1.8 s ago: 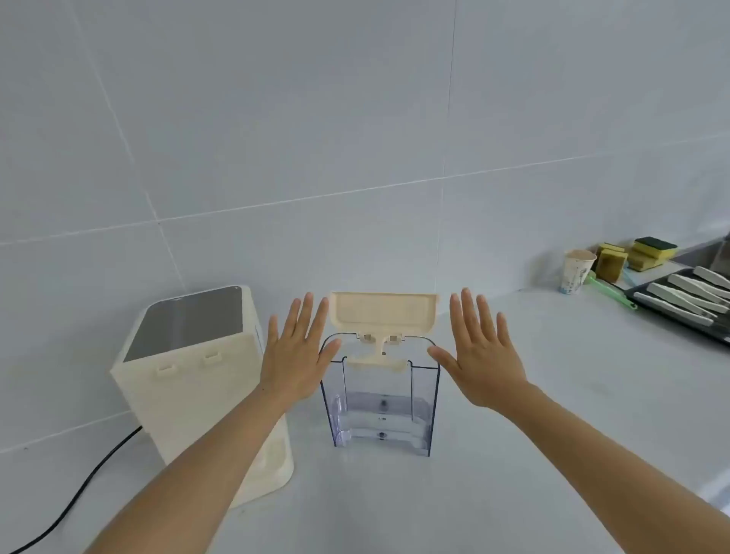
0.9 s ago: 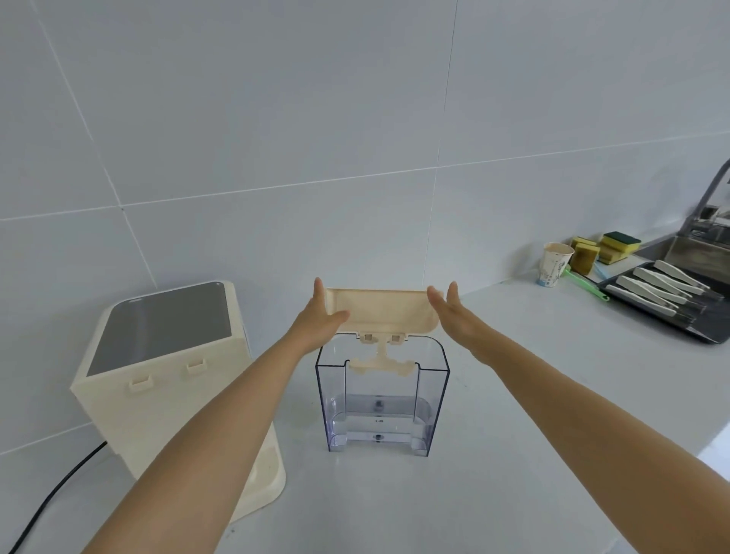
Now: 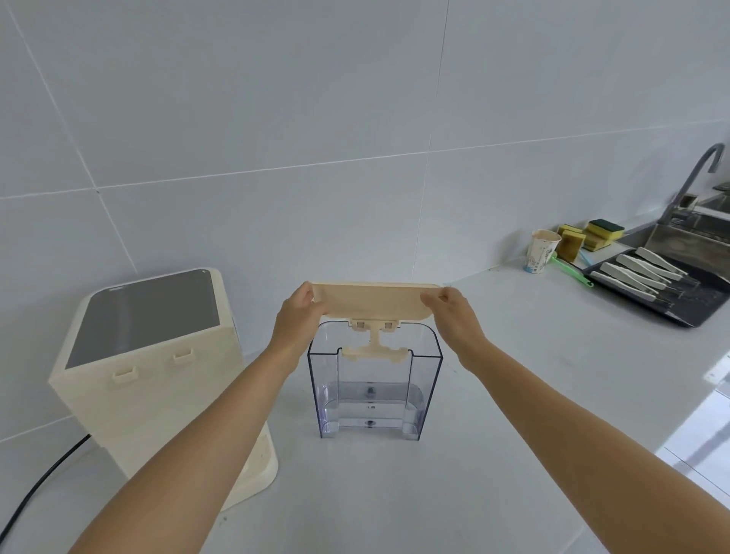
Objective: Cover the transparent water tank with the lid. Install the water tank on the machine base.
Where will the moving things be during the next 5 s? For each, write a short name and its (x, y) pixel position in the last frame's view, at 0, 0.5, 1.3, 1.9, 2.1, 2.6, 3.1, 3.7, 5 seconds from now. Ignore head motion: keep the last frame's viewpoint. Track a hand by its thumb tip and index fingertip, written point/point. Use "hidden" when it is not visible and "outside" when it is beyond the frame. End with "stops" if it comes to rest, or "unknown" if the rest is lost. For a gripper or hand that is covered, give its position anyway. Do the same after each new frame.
transparent water tank: (373, 386) (373, 386) (373, 386) (372, 392) (373, 391) (371, 397) (373, 420) (363, 412) (375, 404)
cream tank lid: (375, 300) (374, 324) (371, 339) (372, 339) (373, 338) (373, 343) stops
left hand: (325, 306)/(332, 301) (317, 344)/(306, 313) (329, 385)/(331, 356) (334, 384)/(296, 344) (354, 382)/(307, 341) (358, 348)/(321, 325) (380, 342)/(375, 322) (377, 338)/(370, 332) (361, 400)/(338, 336)
right hand: (426, 295)/(426, 299) (435, 331)/(436, 320) (435, 361)/(428, 342) (430, 336)/(440, 317) (418, 323)/(427, 310) (409, 350)/(423, 350) (383, 377)/(406, 386) (391, 354)/(408, 379) (403, 314)/(402, 313)

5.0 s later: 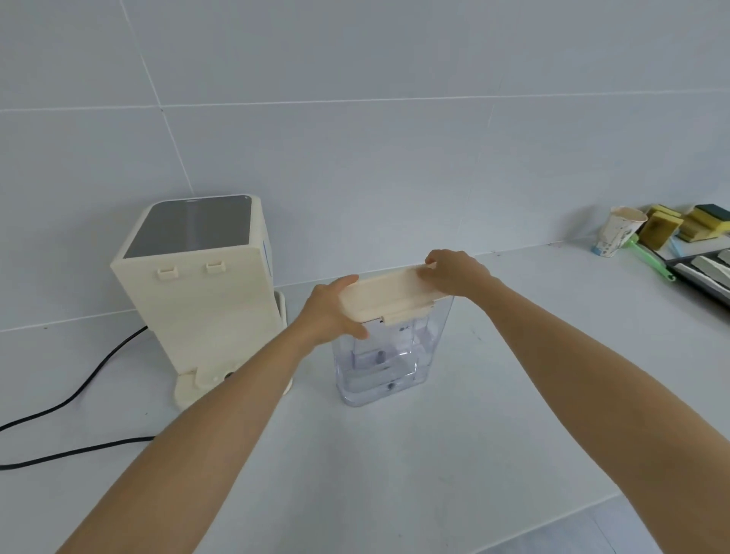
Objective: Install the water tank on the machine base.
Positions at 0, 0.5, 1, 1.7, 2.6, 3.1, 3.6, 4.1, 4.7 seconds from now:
transparent water tank: (388, 348) (394, 350) (394, 350) (359, 323) (189, 288) (182, 288) (192, 303) (194, 317) (200, 324)
cream tank lid: (391, 292) (400, 294) (401, 294) (360, 257) (163, 202) (159, 208) (176, 226) (180, 243) (185, 254)
left hand: (367, 336)/(358, 276) (359, 325)/(349, 265) (368, 332)/(355, 289) (330, 303)/(317, 266) (128, 263)/(102, 228) (125, 265)/(105, 228) (130, 278)/(124, 237) (135, 295)/(128, 255) (143, 303)/(134, 264)
right hand: (427, 265)/(428, 266) (433, 335)/(448, 278) (424, 348)/(456, 291) (392, 309)/(408, 258) (218, 260)/(235, 222) (207, 265)/(238, 226) (215, 278)/(235, 236) (217, 290)/(238, 249) (219, 299)/(237, 251)

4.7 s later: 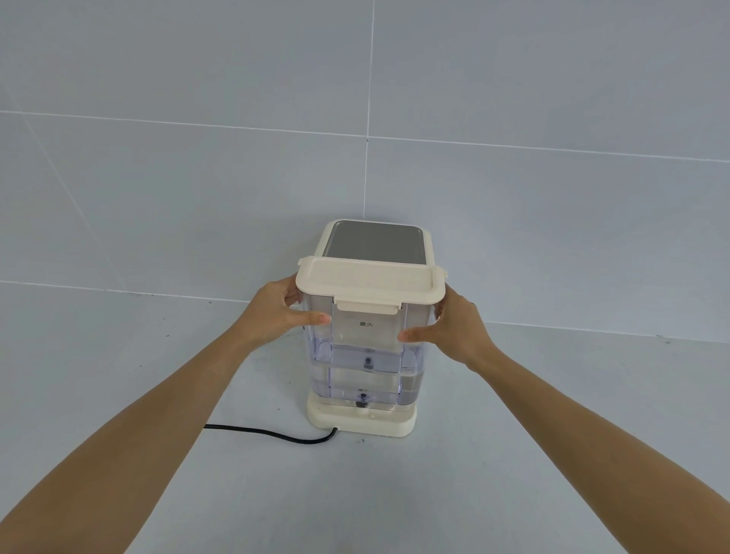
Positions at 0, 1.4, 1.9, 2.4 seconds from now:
cream tank lid: (371, 280) (369, 296) stops
left hand: (327, 318)/(323, 277) (329, 335)/(323, 293) (329, 339)/(323, 301) (332, 333)/(312, 289)
right hand: (397, 332)/(416, 286) (395, 350)/(417, 306) (395, 352)/(418, 309) (394, 353)/(422, 303)

